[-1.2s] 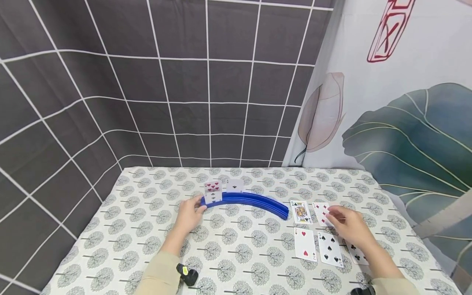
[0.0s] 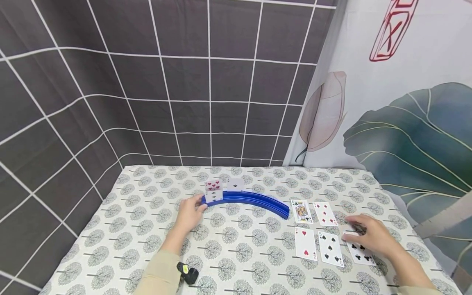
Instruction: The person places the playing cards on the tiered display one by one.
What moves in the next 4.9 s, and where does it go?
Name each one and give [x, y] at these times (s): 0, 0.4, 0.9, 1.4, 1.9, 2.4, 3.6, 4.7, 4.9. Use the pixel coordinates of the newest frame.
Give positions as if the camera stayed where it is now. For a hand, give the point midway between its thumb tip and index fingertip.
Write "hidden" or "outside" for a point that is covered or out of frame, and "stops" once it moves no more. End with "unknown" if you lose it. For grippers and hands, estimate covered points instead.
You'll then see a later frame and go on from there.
nine of clubs playing card: [358, 250] [358, 250] [359, 248] [361, 249] [362, 251] [358, 236] [323, 210] [304, 203] [302, 202]
right hand: [348, 230] [354, 236] [355, 242] [357, 245] [362, 247] [355, 231] [332, 205] [313, 198] [311, 196]

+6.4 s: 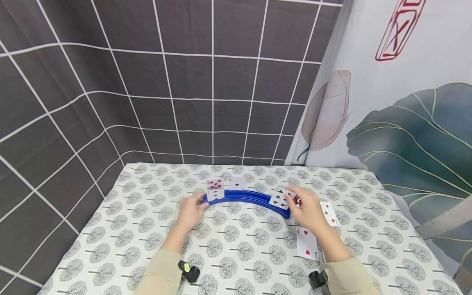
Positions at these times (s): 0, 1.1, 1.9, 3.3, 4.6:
nine of clubs playing card: [281, 198] [265, 203] [257, 202] [240, 192] [238, 190]
right hand: [289, 194] [270, 199] [262, 198] [246, 190] [243, 187]

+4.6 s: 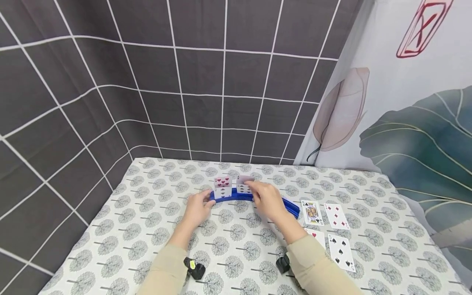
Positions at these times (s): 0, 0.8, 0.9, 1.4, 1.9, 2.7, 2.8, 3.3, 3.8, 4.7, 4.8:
right hand: [251, 186] [251, 190] [251, 190] [254, 189] [266, 193] [293, 191] [296, 191] [308, 193] [315, 198] [327, 203] [327, 203]

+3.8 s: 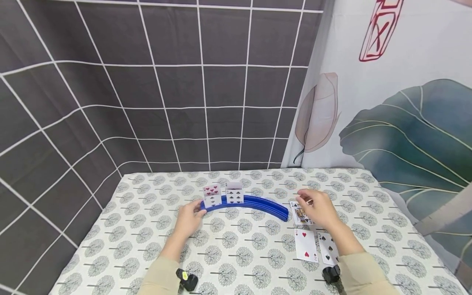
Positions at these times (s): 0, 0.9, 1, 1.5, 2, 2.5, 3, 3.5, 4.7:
five of diamonds playing card: [322, 212] [322, 212] [322, 212] [322, 212] [322, 212] [322, 213] [324, 213] [323, 209] [300, 194]
right hand: [301, 197] [313, 201] [314, 201] [321, 204] [325, 206] [325, 209] [327, 207] [328, 199] [310, 188]

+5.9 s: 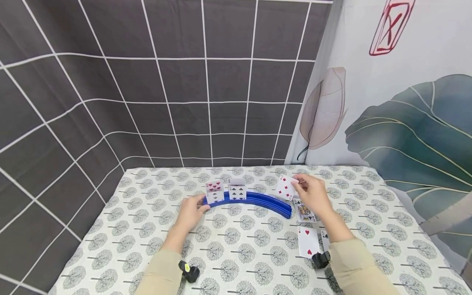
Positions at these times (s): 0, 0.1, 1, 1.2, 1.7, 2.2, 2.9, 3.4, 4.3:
five of diamonds playing card: [286, 188] [284, 187] [272, 185] [269, 185] [265, 185] [260, 187] stops
right hand: [296, 182] [294, 181] [281, 179] [278, 179] [272, 179] [266, 182] [269, 190] [276, 195] [286, 198]

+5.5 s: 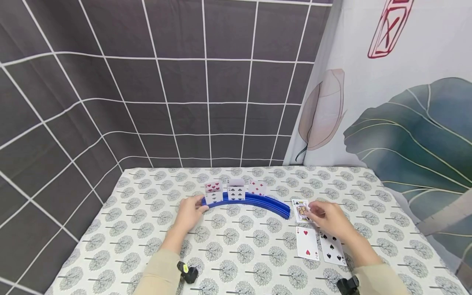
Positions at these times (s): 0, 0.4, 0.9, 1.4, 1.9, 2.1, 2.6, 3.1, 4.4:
five of spades playing card: [333, 249] [333, 249] [333, 249] [334, 249] [333, 250] [329, 249] [321, 228] [312, 215] [278, 211]
two of hearts playing card: [308, 243] [308, 243] [308, 243] [308, 243] [308, 243] [308, 243] [301, 239] stops
right hand: [311, 213] [315, 220] [324, 236] [330, 243] [331, 243] [332, 243] [317, 224] [313, 211] [282, 208]

